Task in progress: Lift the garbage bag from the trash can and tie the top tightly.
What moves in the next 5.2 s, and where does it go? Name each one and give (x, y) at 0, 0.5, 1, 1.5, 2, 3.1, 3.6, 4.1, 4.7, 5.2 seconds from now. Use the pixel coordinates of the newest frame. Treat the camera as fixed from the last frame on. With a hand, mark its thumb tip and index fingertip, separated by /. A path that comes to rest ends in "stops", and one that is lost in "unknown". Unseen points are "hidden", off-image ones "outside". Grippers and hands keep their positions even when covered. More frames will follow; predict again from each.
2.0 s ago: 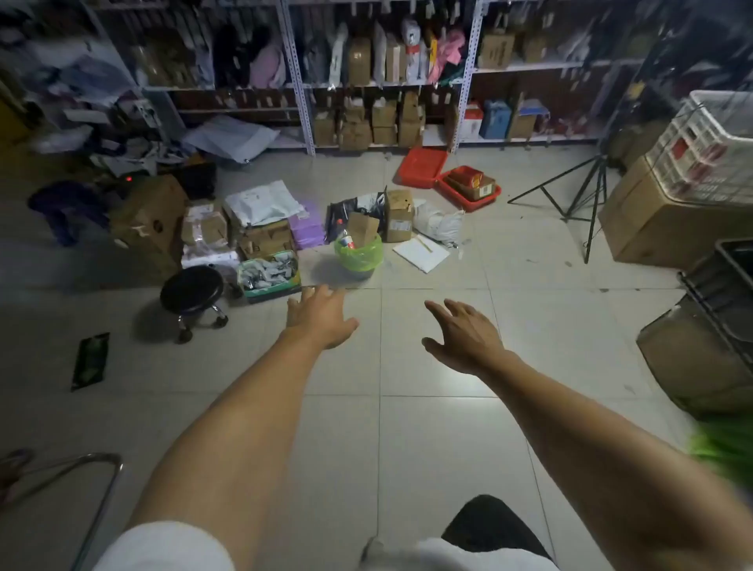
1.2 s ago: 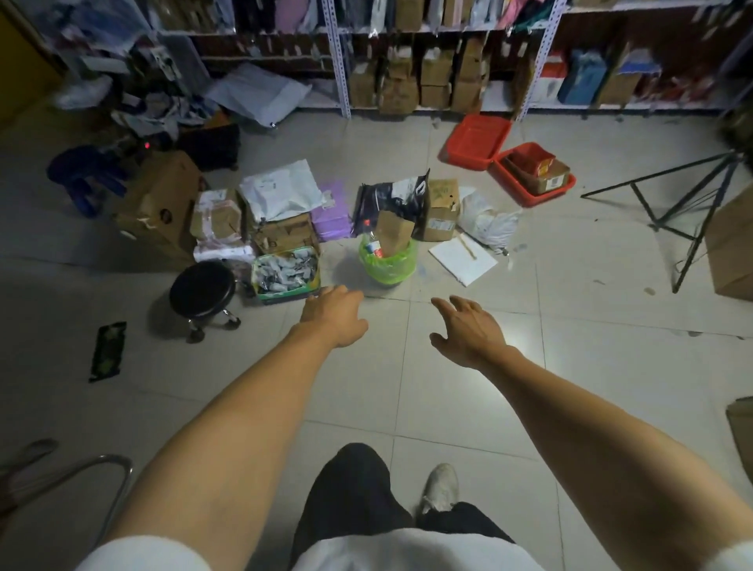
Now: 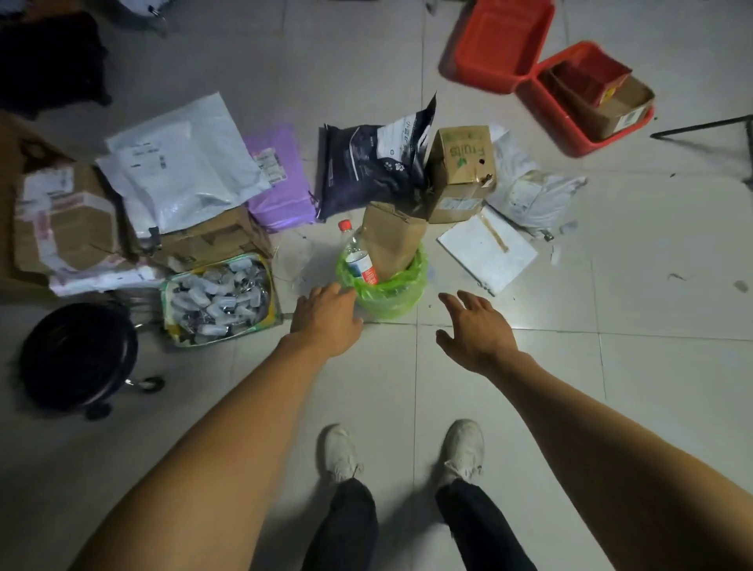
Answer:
left hand: (357, 317)/(349, 295) (368, 288)/(363, 267) (362, 285)/(359, 269) (348, 279)/(342, 267) (344, 273)/(341, 276) (345, 278)/(338, 272) (343, 279)/(345, 282) (346, 273)/(343, 274) (348, 263)/(346, 265) (343, 253)/(347, 253)
right hand: (438, 329)/(444, 290) (409, 296)/(420, 271) (405, 293)/(413, 282) (421, 281)/(421, 277) (413, 293)/(416, 279) (424, 291)/(427, 273) (431, 283)/(427, 271) (431, 276)/(425, 265) (430, 256)/(424, 246) (431, 248)/(425, 242)

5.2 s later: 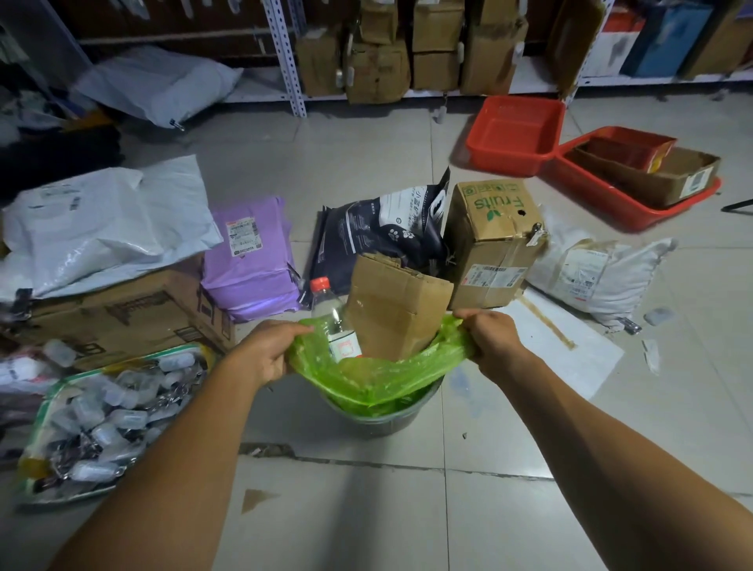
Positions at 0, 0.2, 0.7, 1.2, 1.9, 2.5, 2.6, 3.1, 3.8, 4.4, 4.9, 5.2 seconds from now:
green garbage bag filled with trash: (379, 371) (376, 357) (375, 339) (371, 331) (369, 320) (373, 330) (372, 331) (373, 330) (386, 329) (381, 330) stops
left hand: (314, 333)/(321, 333) (307, 300)/(306, 297) (300, 243)/(300, 240) (289, 255)/(279, 263) (277, 147)/(287, 157) (333, 171)/(341, 145) (340, 190)/(343, 139) (363, 189)/(366, 150) (430, 218)/(433, 210) (399, 187)/(413, 203) (393, 192)/(406, 205) (395, 195)/(410, 206)
right hand: (461, 325)/(450, 315) (463, 302)/(455, 279) (448, 244)/(448, 219) (458, 230)/(449, 225) (464, 173)/(462, 193) (464, 181)/(446, 160) (463, 168)/(443, 155) (474, 131)/(440, 126) (438, 130)/(420, 105) (419, 203)/(418, 195) (418, 212)/(420, 217) (409, 218)/(416, 217)

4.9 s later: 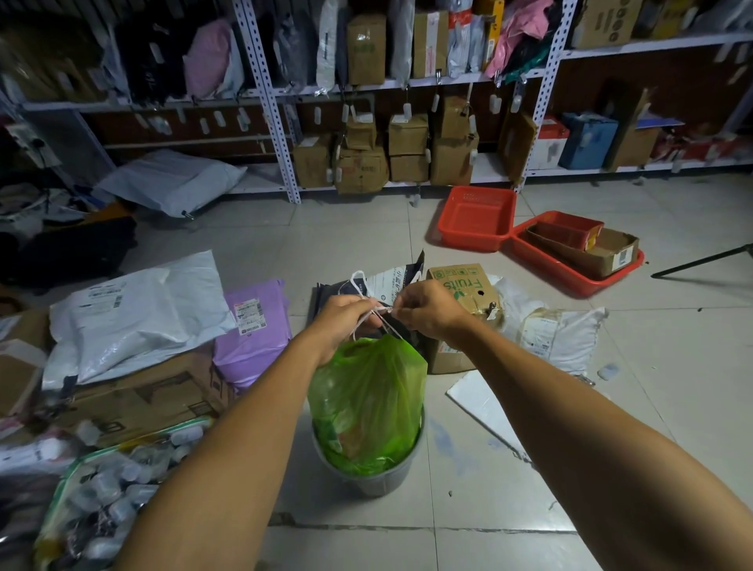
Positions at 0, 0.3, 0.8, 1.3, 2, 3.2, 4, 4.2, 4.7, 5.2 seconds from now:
left hand: (375, 300)/(385, 309) (377, 302)/(388, 310) (364, 310)/(373, 320) (364, 317)/(366, 324) (358, 341)/(370, 336) (319, 321)/(322, 331) (284, 349)/(287, 355) (286, 344)/(288, 350) (331, 303)/(333, 285) (348, 346)/(333, 348)
right hand: (394, 313)/(395, 317) (387, 317)/(393, 317) (415, 326)/(416, 326) (364, 337)/(373, 334) (386, 336)/(377, 346) (409, 335)/(410, 340) (444, 350)/(442, 361) (446, 342)/(446, 355) (423, 310)/(415, 316) (411, 343)/(414, 343)

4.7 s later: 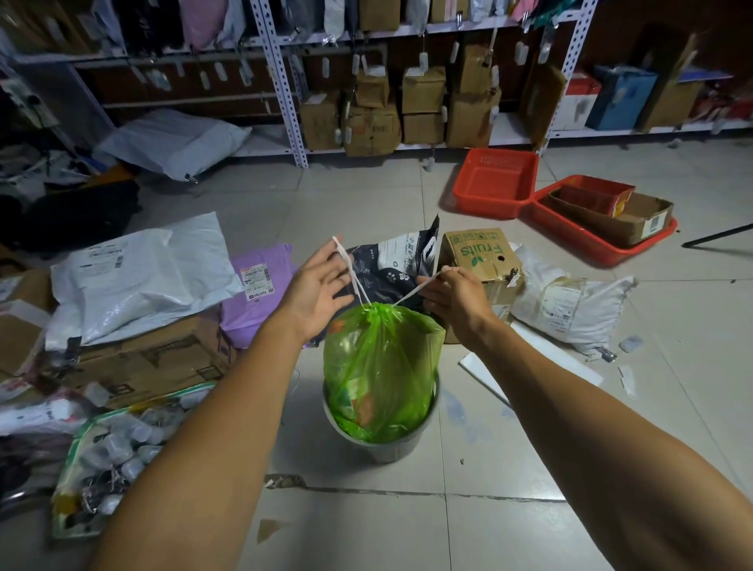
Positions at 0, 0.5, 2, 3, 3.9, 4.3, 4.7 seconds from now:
left hand: (343, 261)/(346, 243) (361, 309)/(345, 310) (371, 303)/(376, 303) (379, 314)/(383, 306) (372, 315)/(380, 308) (383, 317)/(384, 313) (375, 319)/(376, 313)
right hand: (444, 271)/(435, 277) (428, 307)/(432, 308) (396, 303)/(399, 318) (385, 300)/(385, 309) (387, 310)/(377, 317) (387, 312)/(379, 315) (387, 309)/(386, 319)

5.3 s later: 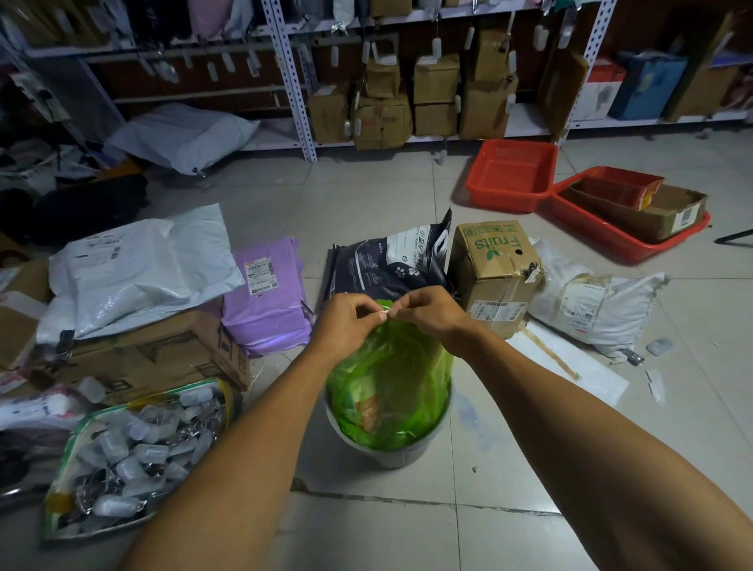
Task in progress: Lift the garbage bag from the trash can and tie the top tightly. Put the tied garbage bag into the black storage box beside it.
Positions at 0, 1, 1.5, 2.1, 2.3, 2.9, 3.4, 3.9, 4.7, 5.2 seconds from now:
green garbage bag filled with trash: (388, 379) (386, 378) (382, 376) (383, 359) (381, 346) outside hidden hidden hidden hidden
left hand: (386, 315)/(386, 312) (354, 318)/(353, 321) (327, 359)/(328, 354) (324, 319)/(333, 315) (312, 307)/(323, 304) outside unknown
right hand: (395, 314)/(393, 318) (399, 301)/(398, 291) (401, 318)/(390, 303) (403, 283)/(384, 272) (397, 252)/(377, 241) outside unknown

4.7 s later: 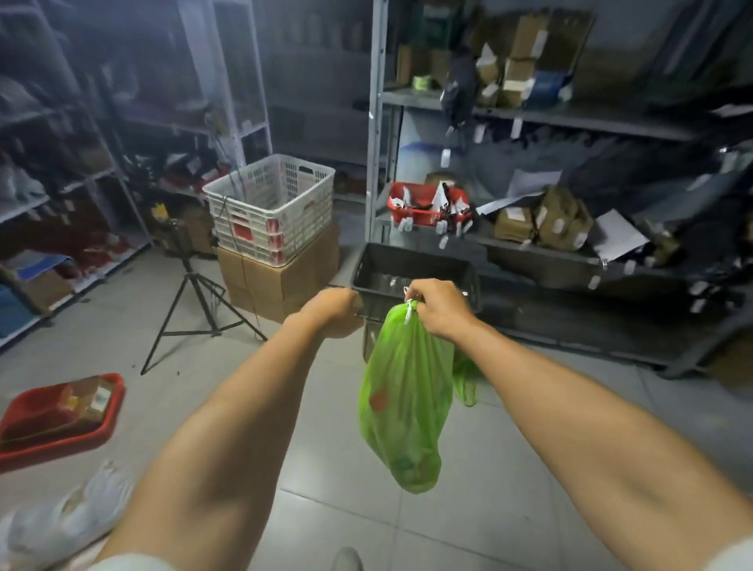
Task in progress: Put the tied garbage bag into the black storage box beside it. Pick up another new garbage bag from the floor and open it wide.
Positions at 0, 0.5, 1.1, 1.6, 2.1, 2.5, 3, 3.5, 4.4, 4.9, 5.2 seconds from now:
green garbage bag filled with trash: (407, 394) (414, 275) (412, 221) (393, 218) (385, 231) (375, 233) (385, 363) stops
left hand: (360, 320)/(355, 312) (386, 238)/(380, 236) (386, 206)/(382, 205) (373, 199)/(371, 200) (367, 219)/(365, 220) (358, 222)/(356, 224) (371, 200)/(370, 202) (430, 195)/(431, 194) (517, 227)/(515, 224) (529, 261)/(529, 256) (522, 295)/(520, 291)
right hand: (422, 305)/(405, 304) (433, 230)/(423, 230) (421, 192)/(413, 191) (407, 204)/(399, 203) (392, 218)/(385, 217) (377, 223)/(373, 223) (393, 204)/(395, 200) (454, 200)/(461, 193) (546, 237)/(553, 229) (553, 264)/(559, 258) (545, 299)/(548, 295)

